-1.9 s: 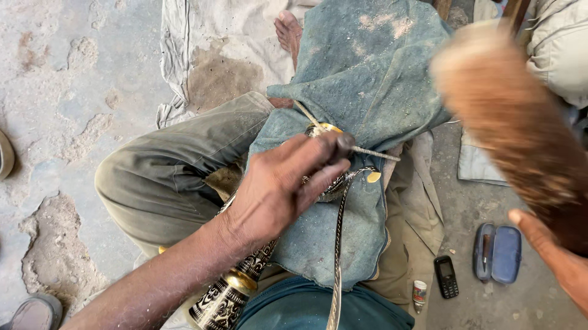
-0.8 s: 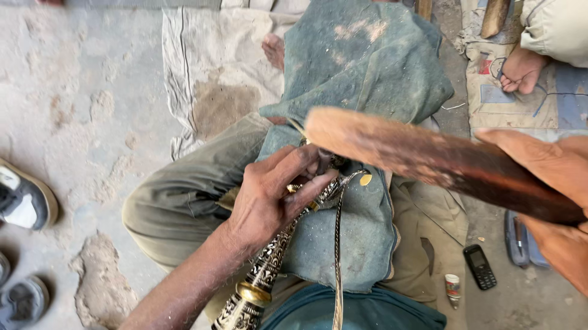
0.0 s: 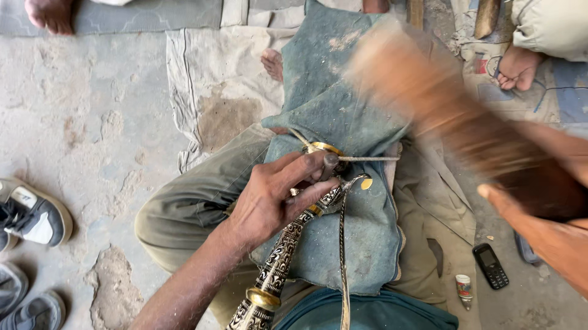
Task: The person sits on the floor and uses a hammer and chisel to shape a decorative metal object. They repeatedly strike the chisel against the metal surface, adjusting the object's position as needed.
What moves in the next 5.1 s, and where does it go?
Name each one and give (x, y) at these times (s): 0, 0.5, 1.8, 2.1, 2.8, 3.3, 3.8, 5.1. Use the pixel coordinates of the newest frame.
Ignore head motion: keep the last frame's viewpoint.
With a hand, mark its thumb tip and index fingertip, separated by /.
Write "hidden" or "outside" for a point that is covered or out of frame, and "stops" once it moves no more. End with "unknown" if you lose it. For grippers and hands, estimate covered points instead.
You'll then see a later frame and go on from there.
wooden mallet stick: (473, 133) (536, 119) (468, 191) (498, 181) (541, 131) (457, 56) (438, 70) (442, 77)
small metal chisel: (329, 165) (333, 167) (344, 176) (329, 164) (314, 149) (313, 143) (315, 142) (320, 145)
left hand: (331, 192)/(327, 168) (332, 194)/(335, 167) (337, 196)/(349, 167) (338, 188)/(349, 157) (325, 171)/(307, 148) (325, 169)/(310, 142) (325, 166)/(316, 134) (325, 167)/(322, 134)
right hand: (483, 201)/(476, 148) (484, 214)/(482, 171) (494, 231)/(501, 202) (477, 226)/(494, 199) (481, 165)/(488, 126) (518, 128)/(459, 105) (485, 124)/(442, 91) (491, 131)/(465, 99)

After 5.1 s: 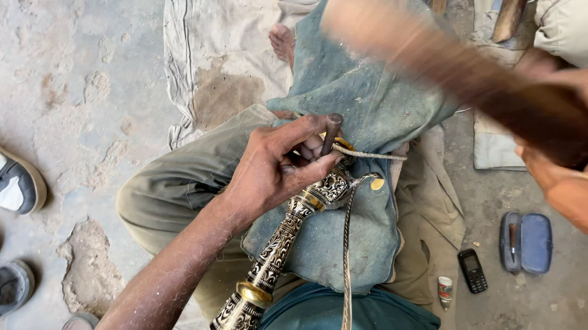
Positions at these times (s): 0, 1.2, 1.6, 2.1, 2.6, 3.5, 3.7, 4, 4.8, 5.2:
wooden mallet stick: (469, 78) (580, 148) (543, 191) (568, 197) (553, 228) (582, 267) outside (521, 271) outside outside
small metal chisel: (330, 137) (327, 139) (203, 163) (340, 165) (382, 190) (379, 189) (379, 192) (382, 196) (388, 200) (387, 202)
left hand: (332, 161)/(334, 125) (336, 162)/(314, 154) (227, 174)/(216, 159) (329, 191)/(338, 157) (360, 196)/(391, 178) (358, 204)/(404, 176) (354, 207)/(405, 181) (355, 206)/(406, 186) (364, 202)/(416, 198) (367, 202)/(417, 195)
right hand: (511, 142)/(490, 105) (508, 124)/(509, 88) (452, 211)/(478, 189) (488, 240)/(513, 214) (480, 289)/(510, 270) (471, 303)/(497, 292) (476, 299)/(498, 298) (487, 305)/(506, 308) (488, 311)/(520, 303) (480, 305)/(519, 295)

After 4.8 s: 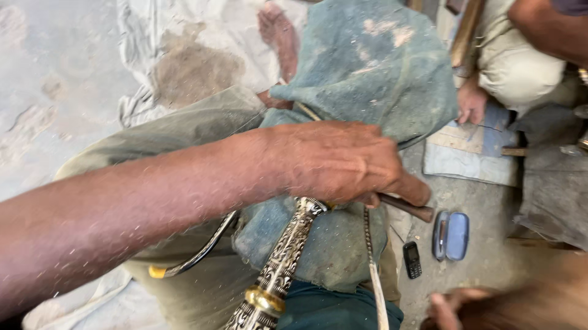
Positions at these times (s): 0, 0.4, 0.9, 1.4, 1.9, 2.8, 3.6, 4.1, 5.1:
wooden mallet stick: (528, 304) (501, 317) (519, 308) (448, 268) (501, 315) (461, 228) (497, 202) (462, 182) (502, 209)
small metal chisel: (402, 205) (401, 208) (404, 208) (403, 211) (404, 212) (407, 164) (398, 177) (398, 170) (401, 164)
left hand: (379, 206)/(428, 205) (382, 207)/(428, 203) (383, 204)/(422, 203) (380, 205)/(432, 209) (383, 208)/(435, 209) (383, 187)/(417, 150) (382, 197)/(420, 164) (380, 191)/(413, 160) (389, 182)/(419, 150)
right hand: (436, 296)/(460, 288) (433, 292)/(464, 282) (434, 289)/(468, 280) (431, 287)/(448, 280) (425, 278)/(433, 287) (433, 255)/(446, 235) (452, 229)/(465, 206) (455, 226)/(470, 210) (457, 216)/(481, 201)

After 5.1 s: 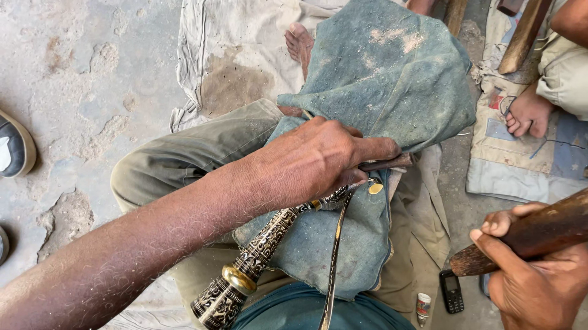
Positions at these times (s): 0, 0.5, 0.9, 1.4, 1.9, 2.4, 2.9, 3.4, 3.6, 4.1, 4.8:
wooden mallet stick: (537, 231) (542, 228) (475, 194) (472, 190) (510, 183) (489, 186) (516, 280) (502, 213) (554, 272) (472, 164) (586, 254)
small metal chisel: (383, 164) (386, 164) (385, 163) (385, 160) (383, 159) (381, 161) (378, 166) (382, 182) (345, 150) (333, 171) (368, 155)
left hand: (369, 183)/(403, 150) (369, 183)/(400, 147) (367, 181)/(399, 147) (368, 178)/(398, 147) (365, 178)/(392, 144) (365, 180)/(395, 143) (362, 188)/(383, 155) (364, 192)/(390, 164) (349, 178)/(340, 155) (341, 184)/(334, 159) (354, 182)/(372, 142)
right hand: (480, 235)/(509, 219) (485, 234)/(514, 219) (483, 238)/(498, 211) (485, 228)/(497, 205) (495, 227)/(506, 215) (503, 238)/(517, 214) (438, 266)/(467, 250) (508, 250)/(520, 241) (515, 251)/(534, 252) (534, 233)/(556, 232) (521, 233)/(556, 223)

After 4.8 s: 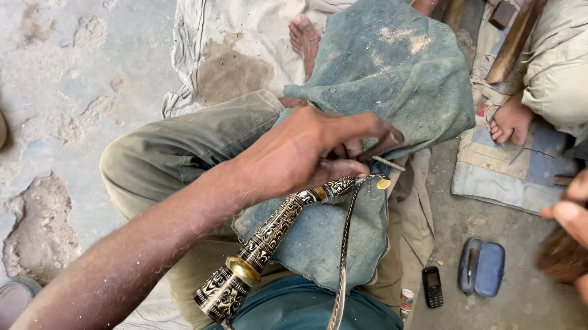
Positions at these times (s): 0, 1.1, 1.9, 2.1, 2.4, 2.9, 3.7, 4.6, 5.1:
wooden mallet stick: (565, 252) (522, 248) (471, 206) (519, 262) (405, 239) (387, 262) stops
small metal chisel: (379, 148) (381, 166) (383, 176) (314, 161) (235, 248) outside (155, 228) hidden hidden
engraved black and brass ewer: (282, 217) (282, 217) (282, 217) (282, 217) (282, 217) (287, 223) (311, 219) (365, 246) (354, 242)
left hand: (362, 175)/(383, 136) (368, 187)/(401, 159) (371, 192)/(401, 165) (317, 198)/(330, 167) (257, 262)/(262, 243) (281, 329)/outside (164, 228)/(181, 229) (436, 309)/(430, 298) (358, 327)/(378, 311)
right hand: (506, 232)/(539, 223) (477, 244)/(493, 234) (482, 240)/(495, 221) (470, 243)/(500, 241) (390, 261)/(401, 239) (381, 275)/(392, 257) (404, 257)/(373, 236) (328, 239)/(309, 211) (418, 282)/(430, 258)

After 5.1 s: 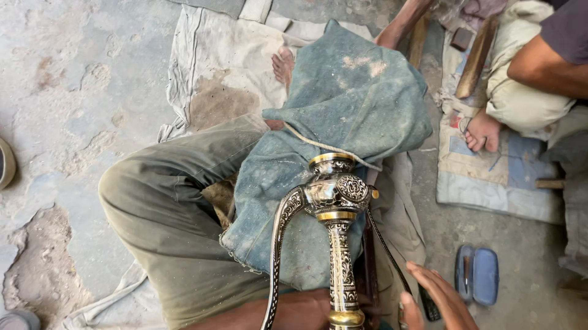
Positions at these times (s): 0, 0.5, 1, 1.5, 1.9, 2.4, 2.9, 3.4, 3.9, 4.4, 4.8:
wooden mallet stick: (369, 257) (369, 257) (369, 257) (369, 257) (369, 257) (369, 257) (369, 257) (370, 266) (507, 199) (461, 73) (407, 95)
small metal chisel: hidden hidden hidden hidden hidden hidden hidden (345, 155) (350, 152) (353, 151) (359, 151)
engraved black and brass ewer: (340, 252) (331, 250) (323, 258) (343, 266) (345, 266) (346, 263) (355, 256) stops
thin pale rope: (329, 148) (329, 148) (355, 167) (354, 167) (361, 188) (362, 178) stops
left hand: outside/(365, 319) (258, 209)/(268, 193) (310, 166)/(326, 155) (303, 151)/(316, 149) (306, 193)/(322, 182) (326, 133)/(305, 104) (317, 138)/(308, 113) (351, 176)/(352, 164) (355, 176)/(358, 133) stops
right hand: (404, 287)/(412, 263) (376, 280)/(378, 258) outside/(354, 284) outside/(347, 300) outside/(343, 324) outside/(359, 319) outside/(379, 301) (351, 280)/(380, 237) (453, 258)/(477, 207) (471, 156)/(467, 117) (463, 148)/(445, 114)

